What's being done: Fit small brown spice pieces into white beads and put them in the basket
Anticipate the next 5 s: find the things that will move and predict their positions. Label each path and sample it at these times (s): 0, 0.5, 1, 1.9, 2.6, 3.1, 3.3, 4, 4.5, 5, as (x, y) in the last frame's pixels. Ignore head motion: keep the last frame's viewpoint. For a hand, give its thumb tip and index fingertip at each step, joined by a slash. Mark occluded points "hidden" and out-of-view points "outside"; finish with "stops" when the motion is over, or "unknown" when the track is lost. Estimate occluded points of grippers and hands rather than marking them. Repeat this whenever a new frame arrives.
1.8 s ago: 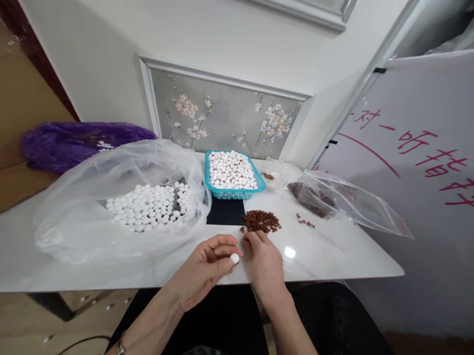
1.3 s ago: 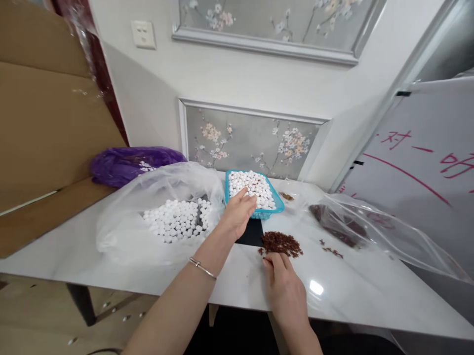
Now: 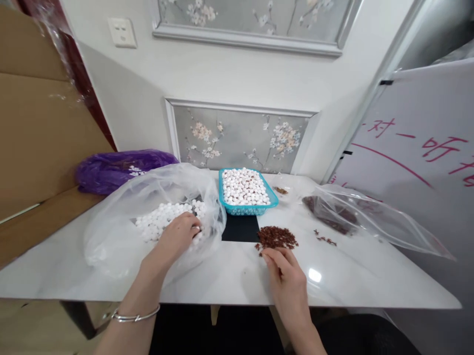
white bead: hidden (239, 250) (246, 260) (243, 263) (243, 264) (244, 268) (245, 269) (248, 268) (252, 271) (250, 264)
small brown spice piece: hidden hidden (265, 267) (251, 269) (250, 269) (248, 269) (248, 269) hidden hidden hidden
left hand: (199, 227)/(203, 230) (236, 255)/(240, 243) (245, 262)/(247, 256) (242, 260)/(247, 262) (241, 261)/(245, 263) (245, 267)/(245, 265) (247, 270)/(247, 268) (249, 267)/(247, 250) (253, 268)/(251, 254) (250, 261)/(250, 255)
right hand: (270, 255)/(263, 255) (274, 256)/(266, 254) (269, 265)/(269, 268) (257, 265)/(257, 274) (255, 267)/(253, 274) (253, 269)/(254, 277) (252, 268)/(254, 275) (253, 272)/(242, 265) (255, 272)/(250, 277) (258, 267)/(245, 261)

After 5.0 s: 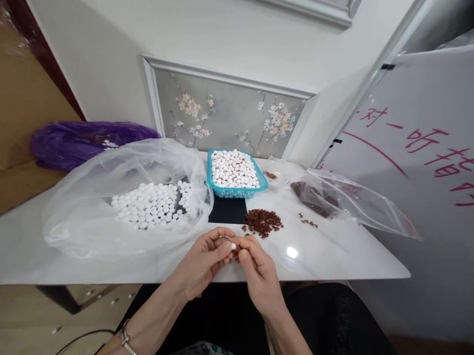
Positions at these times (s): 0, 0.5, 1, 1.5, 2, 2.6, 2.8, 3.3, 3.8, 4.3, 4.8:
white bead: (233, 247) (233, 248) (236, 229) hidden hidden hidden hidden hidden hidden hidden hidden
white bead: hidden hidden hidden hidden hidden hidden (199, 205) (226, 241) (229, 245) stops
small brown spice piece: hidden (237, 250) (239, 228) hidden hidden hidden hidden hidden hidden hidden hidden
small brown spice piece: hidden hidden hidden hidden (238, 260) (240, 257) (241, 255) (243, 252) (237, 248) (235, 250) (233, 250)
left hand: (234, 243)/(234, 238) (235, 250)/(234, 234) (235, 225)/(237, 218) (213, 183)/(216, 172) unknown
right hand: (242, 249)/(229, 244) (262, 237)/(255, 224) (248, 238)/(241, 229) (248, 241)/(244, 243) (252, 240)/(247, 243) (242, 266)/(235, 270) (247, 257)/(241, 265) (248, 248)/(245, 252) (242, 250)/(240, 252) (242, 251)/(239, 259) (242, 250)/(238, 260)

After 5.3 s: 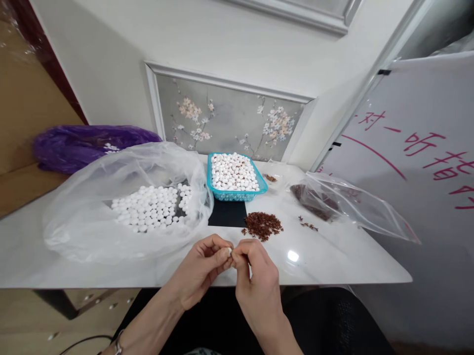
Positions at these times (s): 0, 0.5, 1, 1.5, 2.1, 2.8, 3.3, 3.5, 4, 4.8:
left hand: (231, 251)/(230, 251) (229, 245)/(231, 246) (234, 253)/(232, 241) (236, 252)/(236, 247) (228, 245)/(231, 241) (230, 246)/(232, 241) (223, 178)/(225, 168) (191, 202)/(198, 200) (172, 220)/(184, 216) (189, 209)/(192, 212)
right hand: (241, 253)/(238, 264) (240, 251)/(232, 243) (236, 256)/(227, 256) (239, 256)/(232, 259) (263, 248)/(253, 238) (255, 251)/(248, 254) (251, 252)/(248, 257) (251, 252)/(248, 257) (252, 251)/(249, 255) (259, 250)/(254, 254)

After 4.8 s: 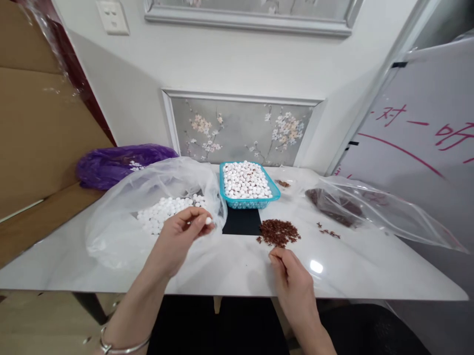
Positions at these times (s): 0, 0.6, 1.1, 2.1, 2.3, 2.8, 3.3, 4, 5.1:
white bead: (208, 220) (242, 253) (242, 258) (246, 260) (246, 261) (247, 262) (247, 258) (254, 269) (254, 260)
small brown spice piece: hidden (264, 261) (254, 262) (252, 261) (251, 261) (251, 262) (250, 263) hidden (258, 262)
left hand: (206, 217)/(209, 221) (242, 250)/(245, 249) (240, 254)/(243, 256) (244, 258)/(247, 256) (245, 259)/(247, 256) (247, 262)/(249, 258) (247, 261)/(249, 246) (256, 271)/(256, 256) (254, 259)/(255, 252)
right hand: (276, 258)/(272, 261) (269, 257)/(265, 267) (260, 259)/(257, 266) (260, 263)/(256, 271) (260, 263)/(257, 271) (258, 261)/(256, 269) (258, 263)/(248, 253) (256, 269)/(251, 273) (269, 262)/(261, 245)

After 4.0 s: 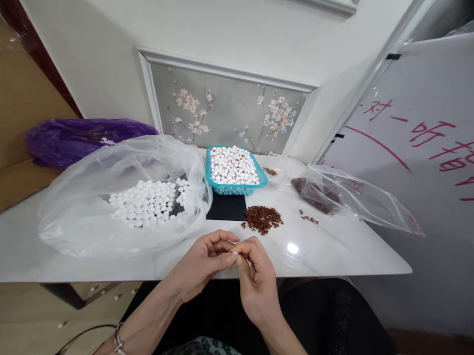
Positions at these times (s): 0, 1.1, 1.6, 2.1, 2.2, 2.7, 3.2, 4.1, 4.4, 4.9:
white bead: hidden hidden hidden hidden hidden hidden (214, 222) (227, 242) stops
small brown spice piece: hidden hidden hidden hidden hidden hidden (245, 229) (244, 246) (241, 247) (234, 248)
left hand: (237, 257)/(238, 242) (236, 245)/(237, 238) (231, 167)/(223, 157) (163, 202)/(171, 203) (161, 212)/(171, 213) (166, 211)/(175, 212) (210, 219)/(214, 218) (225, 243)/(225, 239) (224, 241)/(227, 241) (228, 241)/(231, 242)
right hand: (238, 256)/(232, 259) (251, 248)/(244, 232) (245, 233)/(237, 225) (247, 233)/(241, 234) (248, 232)/(243, 231) (252, 233)/(246, 225) (248, 233)/(244, 230) (248, 247)/(248, 240) (243, 249)/(243, 246) (240, 247)/(238, 252)

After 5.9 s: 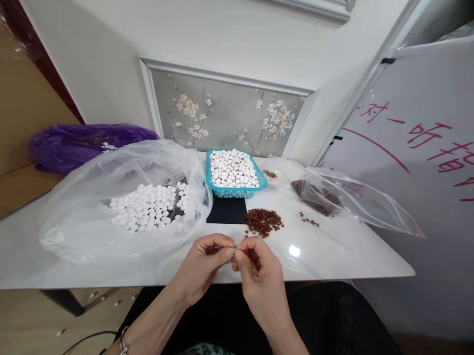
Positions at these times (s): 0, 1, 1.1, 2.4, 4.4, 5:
left hand: (235, 250)/(232, 251) (237, 252)/(235, 243) (237, 254)/(235, 244) (233, 237)/(233, 240) (150, 189)/(150, 186) (162, 202)/(161, 202)
right hand: (238, 251)/(240, 256) (242, 256)/(227, 248) (242, 256)/(227, 250) (250, 238)/(244, 241) (246, 242)/(243, 246) (246, 243)/(243, 246)

